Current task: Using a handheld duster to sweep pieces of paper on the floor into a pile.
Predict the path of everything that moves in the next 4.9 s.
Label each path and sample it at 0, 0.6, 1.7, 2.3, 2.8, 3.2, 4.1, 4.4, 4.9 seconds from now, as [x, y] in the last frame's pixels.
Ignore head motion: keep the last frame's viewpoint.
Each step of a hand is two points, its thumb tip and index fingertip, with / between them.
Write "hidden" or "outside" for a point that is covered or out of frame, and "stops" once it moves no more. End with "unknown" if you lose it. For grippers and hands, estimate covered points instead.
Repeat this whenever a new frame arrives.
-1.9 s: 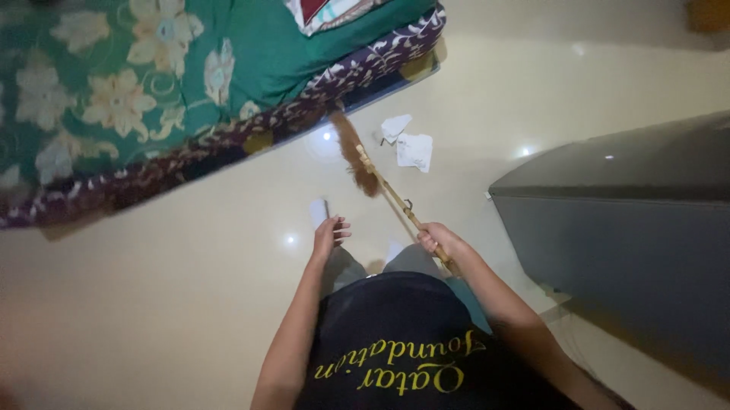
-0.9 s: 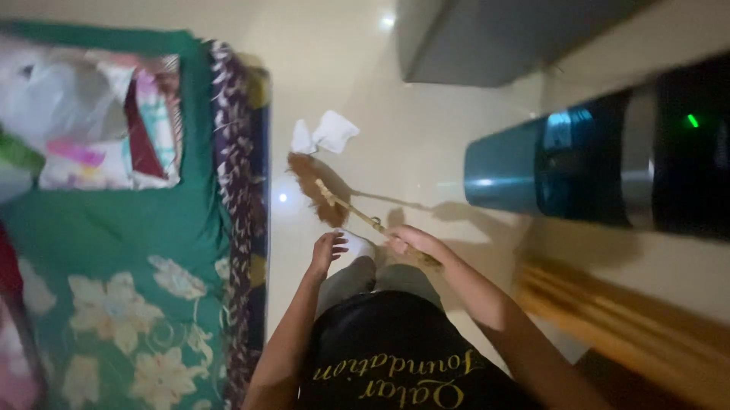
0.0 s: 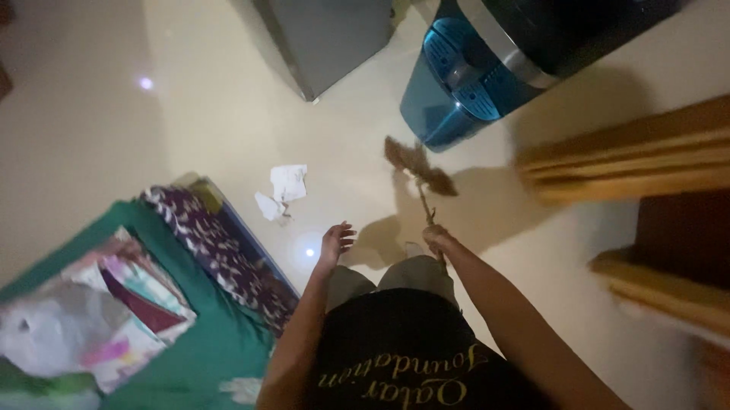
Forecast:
brown bristle broom with wooden handle: [422, 191] [431, 203] [461, 217] [514, 227] [463, 216] [499, 218] [452, 211] [438, 223] [387, 173]
left hand: [343, 222]/[351, 226] [360, 205]/[364, 212] [405, 249]/[412, 251] [422, 256]/[428, 258] [428, 258]/[434, 258] [413, 270]/[422, 269] [369, 282]/[379, 281] [348, 276]/[359, 275] [339, 211]/[349, 214]
right hand: [422, 228]/[424, 237] [450, 269]/[445, 280] [496, 269]/[505, 281] [502, 256]/[502, 266] [513, 249]/[522, 258] [512, 254]/[520, 263] [471, 239]/[473, 249] [456, 244]/[458, 257] [435, 203]/[436, 210]

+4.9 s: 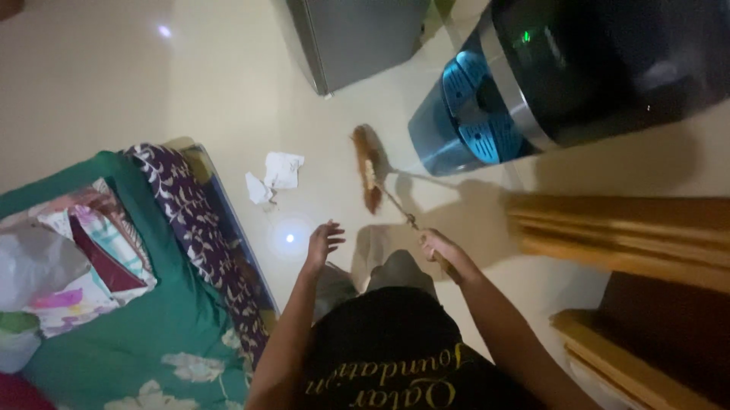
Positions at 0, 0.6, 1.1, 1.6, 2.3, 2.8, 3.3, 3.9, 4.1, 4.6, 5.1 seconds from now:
brown bristle broom with wooden handle: [386, 194] [358, 152] [413, 65] [424, 37] [419, 80] [418, 90] [377, 91] [341, 104] [319, 101] [350, 109] [316, 110]
left hand: [329, 220]/[339, 225] [274, 174]/[287, 182] [295, 120]/[306, 132] [326, 92]/[337, 104] [364, 51]/[368, 65] [346, 68]/[351, 82] [318, 95]/[326, 108] [305, 106]/[314, 118] [292, 111]/[302, 120] [280, 131]/[292, 140] [277, 162]/[290, 164]
right hand: [425, 234]/[424, 242] [374, 192]/[370, 201] [397, 118]/[391, 123] [407, 73]/[406, 83] [396, 134]/[401, 136] [411, 151]/[416, 153] [386, 141]/[388, 149] [389, 121]/[392, 130] [378, 122]/[381, 132] [373, 133]/[376, 142] [365, 121]/[366, 121]

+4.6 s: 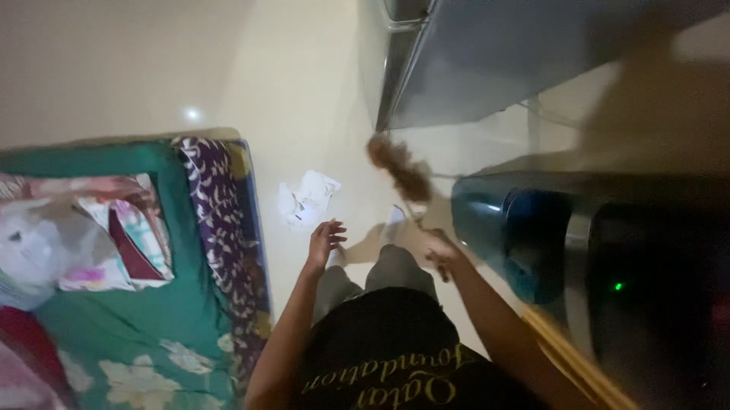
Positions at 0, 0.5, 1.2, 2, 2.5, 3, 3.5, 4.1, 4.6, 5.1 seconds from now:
brown bristle broom with wooden handle: [406, 196] [373, 189] [416, 288] [319, 304] [333, 284] [297, 328] [309, 293] [294, 280] [292, 291] [271, 292]
smaller crumpled white paper piece: [287, 202] [287, 202] [287, 202] [287, 202] [287, 202] [287, 202] [287, 202] [287, 202] [287, 202] [270, 196]
left hand: [332, 219]/[341, 224] [321, 254]/[332, 253] [328, 312]/[339, 311] [311, 343]/[322, 338] [296, 360]/[309, 354] [273, 367]/[286, 358] [268, 363]/[281, 354] [269, 369]/[280, 358] [267, 375]/[279, 362] [268, 375]/[280, 363]
right hand: [421, 230]/[421, 240] [418, 218]/[419, 221] [437, 324]/[441, 332] [395, 343]/[400, 351] [376, 300]/[380, 304] [354, 349]/[353, 346] [347, 282]/[347, 290] [340, 290]/[338, 288] [329, 274]/[329, 282] [316, 295]/[315, 301]

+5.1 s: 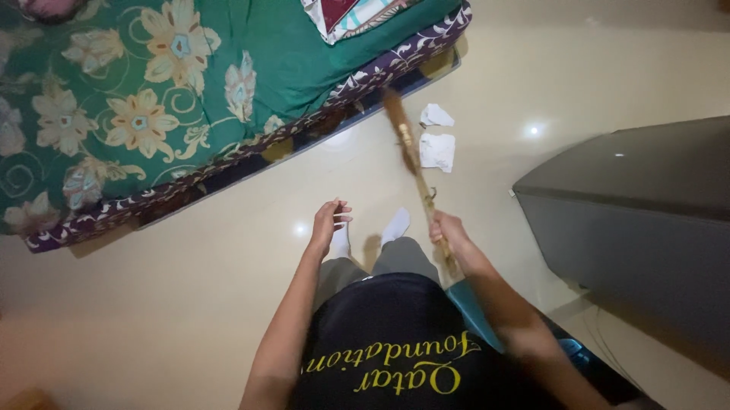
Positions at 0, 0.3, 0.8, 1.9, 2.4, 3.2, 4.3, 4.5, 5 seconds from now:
brown bristle broom with wooden handle: [416, 169] [364, 186] [428, 180] [441, 188] [419, 198] [369, 221] [367, 208] [384, 190] [425, 172]
smaller crumpled white paper piece: [436, 115] [436, 116] [436, 116] [436, 116] [436, 116] [436, 116] [436, 116] [436, 116] [452, 118]
left hand: [336, 200]/[345, 205] [341, 197]/[351, 202] [353, 196]/[362, 203] [372, 204]/[379, 210] [352, 222]/[360, 226] [357, 241]/[365, 244] [348, 256]/[358, 256] [349, 260]/[358, 260] [339, 266]/[349, 264]
right hand: [436, 213]/[427, 215] [408, 220]/[407, 222] [436, 218]/[431, 224] [450, 230]/[452, 237] [428, 233]/[428, 244] [408, 253]/[416, 261] [396, 225]/[394, 229] [411, 210]/[412, 210] [430, 202]/[435, 209]

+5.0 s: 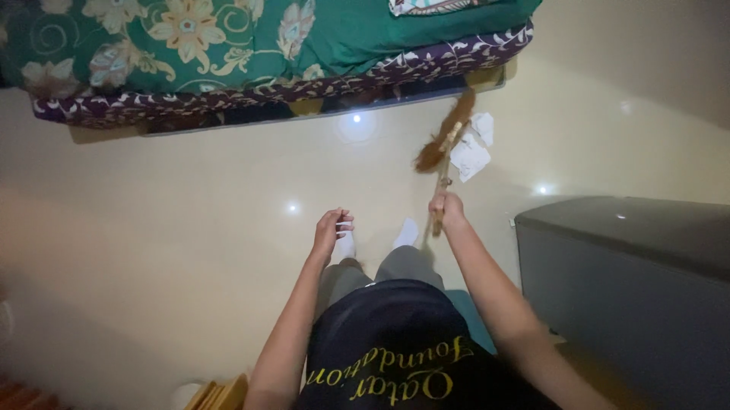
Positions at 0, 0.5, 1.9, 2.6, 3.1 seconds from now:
brown bristle broom with wooden handle: [446, 157] [343, 178] [355, 170] [273, 177] [124, 196]
left hand: [338, 209]/[348, 213] [323, 211]/[334, 214] [262, 201]/[275, 203] [190, 204]/[207, 207] [121, 222]/[140, 221]
right hand: [441, 189]/[444, 196] [361, 207]/[369, 211] [379, 212]/[385, 214] [300, 218]/[300, 224] [166, 231]/[158, 235]

